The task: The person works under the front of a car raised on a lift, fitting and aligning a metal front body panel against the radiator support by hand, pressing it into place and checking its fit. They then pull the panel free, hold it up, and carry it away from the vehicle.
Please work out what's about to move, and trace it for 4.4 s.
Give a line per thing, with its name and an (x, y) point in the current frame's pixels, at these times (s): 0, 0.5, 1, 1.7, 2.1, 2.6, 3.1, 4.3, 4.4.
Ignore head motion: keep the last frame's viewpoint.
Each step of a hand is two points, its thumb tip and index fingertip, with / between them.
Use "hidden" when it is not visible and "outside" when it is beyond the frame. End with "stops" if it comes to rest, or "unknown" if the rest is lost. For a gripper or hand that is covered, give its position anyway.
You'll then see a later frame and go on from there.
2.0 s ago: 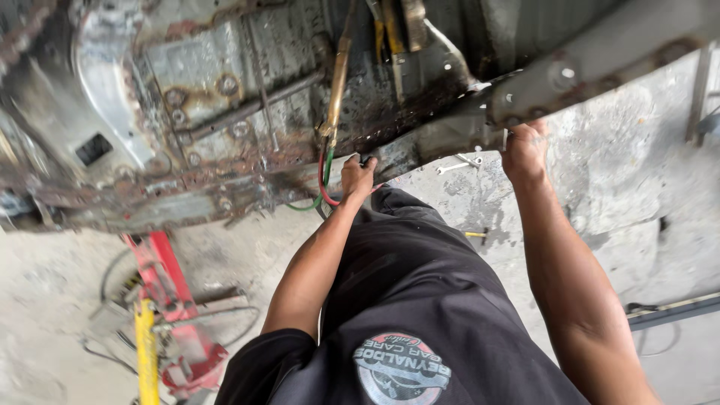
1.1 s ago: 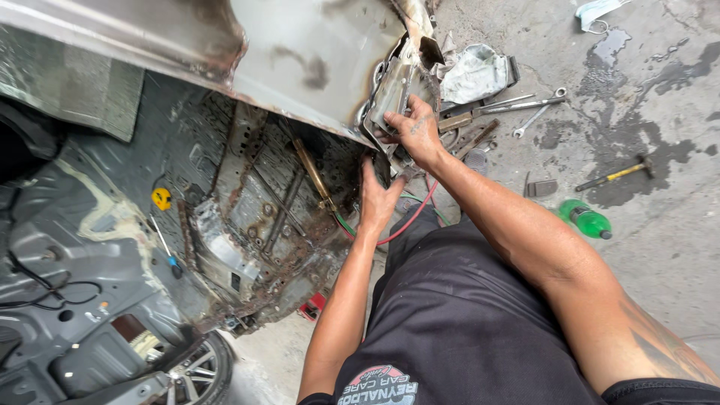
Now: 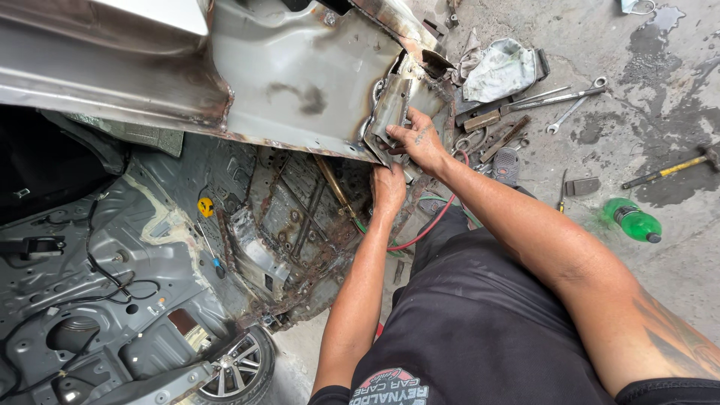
gray sheet-metal body panel piece: (394, 118) (399, 117) (398, 115) (399, 114) (401, 119) (405, 127) (428, 169) (391, 156) (388, 154)
left hand: (396, 160)/(391, 149) (398, 164)/(396, 165) (399, 160)/(393, 149) (400, 158)/(394, 153) (402, 161)/(397, 155) (407, 163)/(397, 152) (415, 203)/(405, 180) (359, 180)/(365, 180) (366, 161)/(370, 171)
right hand: (389, 127)/(385, 117) (396, 121)/(398, 109) (395, 118)/(394, 103) (395, 116)/(395, 102) (398, 119)/(397, 104) (404, 124)/(403, 109) (429, 168)/(425, 160) (457, 174)/(451, 170) (462, 173)/(456, 169)

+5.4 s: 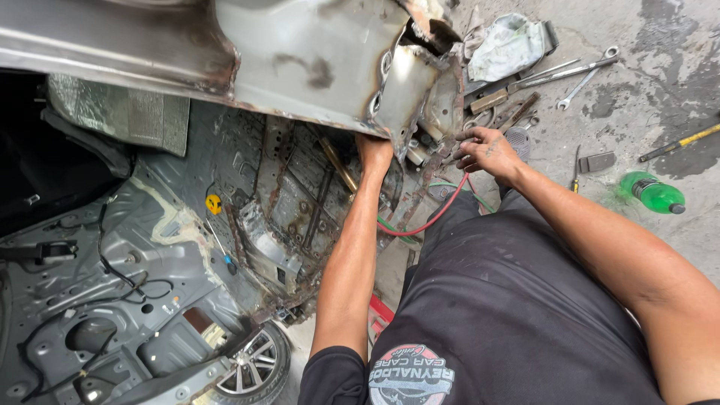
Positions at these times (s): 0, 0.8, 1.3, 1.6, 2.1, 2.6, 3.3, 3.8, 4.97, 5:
gray sheet-metal body panel piece: (402, 113) (410, 103) (418, 108) (414, 108) (420, 112) (420, 114) (416, 112) (420, 100) (401, 142) (402, 141)
left hand: (388, 124)/(384, 125) (393, 128)/(384, 124) (393, 138)/(382, 126) (400, 138)/(394, 133) (400, 148)/(396, 135) (397, 153)/(397, 144) (399, 148)/(398, 143) (412, 129)/(393, 105) (431, 112)/(407, 84) (432, 112)/(408, 84)
right hand: (462, 145)/(455, 139) (395, 167)/(390, 126) (400, 169)/(394, 126) (404, 172)/(399, 131) (407, 176)/(404, 135) (408, 181)/(404, 139) (418, 178)/(416, 146) outside outside outside

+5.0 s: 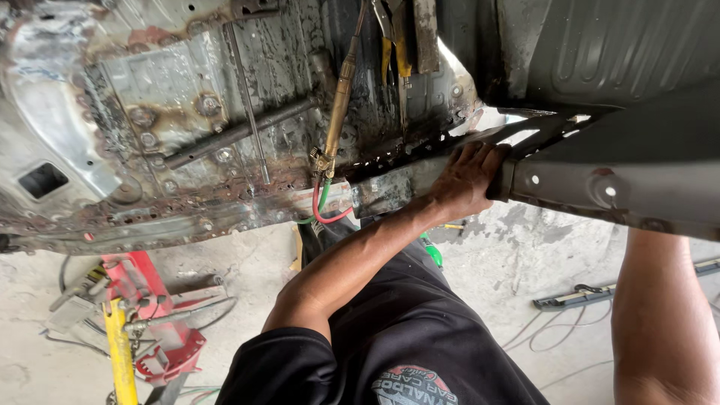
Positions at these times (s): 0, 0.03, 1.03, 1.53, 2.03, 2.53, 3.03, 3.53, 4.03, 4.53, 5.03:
gray sheet-metal body panel piece: (433, 171) (433, 171) (438, 174) (441, 174) (442, 173) (442, 176) (437, 174) (442, 183) (442, 144) (424, 187) (445, 178)
left hand: (493, 184)/(502, 146) (493, 184)/(502, 146) (509, 194)/(506, 158) (513, 197)/(514, 159) (504, 190)/(514, 156) (511, 196)/(515, 158) (503, 207)/(517, 141) (475, 150)/(480, 126) (456, 109)/(454, 104) (491, 133)/(499, 121) (518, 135)/(534, 132)
right hand: (660, 114)/(651, 111) (660, 115)/(652, 112) (660, 134)/(658, 127) (673, 152)/(674, 141) (662, 148)/(667, 134) (661, 156)/(670, 141) (646, 119)/(660, 101) (520, 171)/(530, 151) (381, 194)/(402, 164) (417, 203)/(426, 174) (445, 184)/(440, 200)

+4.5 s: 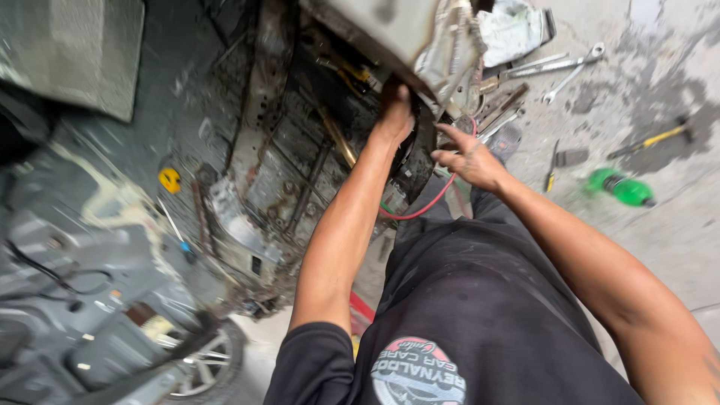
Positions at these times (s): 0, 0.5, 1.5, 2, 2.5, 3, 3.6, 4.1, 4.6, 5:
gray sheet-metal body panel piece: (422, 141) (444, 117) (461, 111) (467, 109) (469, 110) (470, 111) (464, 112) stops
left hand: (416, 58)/(426, 39) (445, 33)/(465, 12) (431, 170)/(436, 168) (432, 172)/(430, 163) (434, 174)/(431, 164) (433, 173)/(431, 166) stops
right hand: (435, 156)/(438, 125) (461, 120)/(474, 135) (471, 113)/(467, 111) (478, 109)/(477, 103) (481, 110)/(478, 107) (476, 112)/(473, 105) (471, 113)/(470, 106) (469, 113)/(467, 108) stops

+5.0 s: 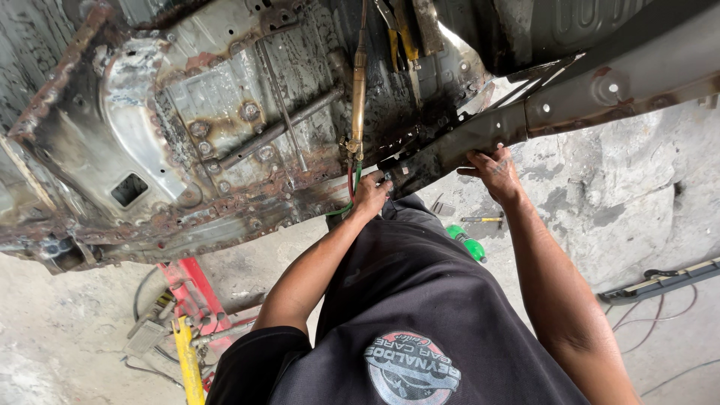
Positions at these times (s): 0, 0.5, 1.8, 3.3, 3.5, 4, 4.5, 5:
gray sheet-metal body panel piece: (456, 146) (424, 152) (436, 99) (440, 97) (434, 96) (439, 95) (437, 90) (440, 83)
left hand: (391, 181)/(387, 174) (390, 156)/(385, 150) (446, 41)/(445, 46) (445, 58)/(445, 54) (430, 71)/(431, 65) (454, 68)/(453, 60) (436, 60)/(436, 52) (449, 55)/(448, 47)
right hand: (470, 152)/(466, 145) (450, 150)/(446, 149) (421, 126)/(437, 109) (403, 173)/(413, 137) (393, 163)/(396, 132) (391, 164)/(403, 128) (391, 156)/(403, 121) (394, 147)/(408, 112)

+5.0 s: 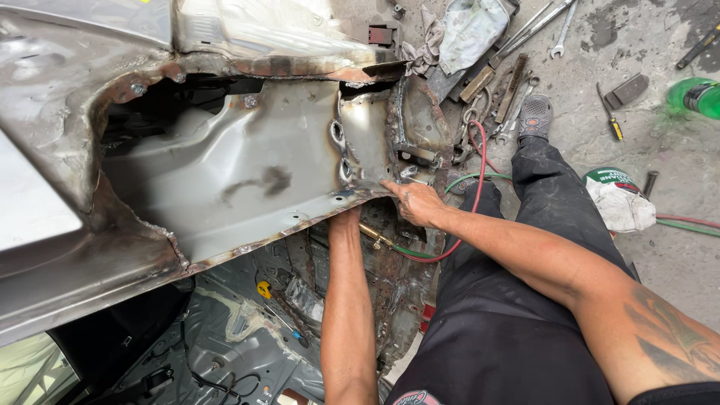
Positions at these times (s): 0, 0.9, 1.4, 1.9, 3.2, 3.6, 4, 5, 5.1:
gray sheet-metal body panel piece: (367, 149) (369, 141) (372, 148) (374, 147) (418, 158) (415, 152) (416, 148) stops
left hand: (334, 156)/(335, 143) (347, 158)/(345, 144) (374, 189)/(373, 178) (399, 198)/(398, 194) (426, 207)/(429, 201) (428, 203)/(427, 196) (428, 201)/(432, 192) stops
right hand: (404, 205)/(384, 177) (401, 207)/(381, 177) (409, 220)/(411, 203) (412, 215)/(417, 210) (413, 152)/(432, 153) (407, 153)/(415, 149) (410, 149)/(419, 146) (420, 142)/(432, 144) (421, 140)/(432, 141)

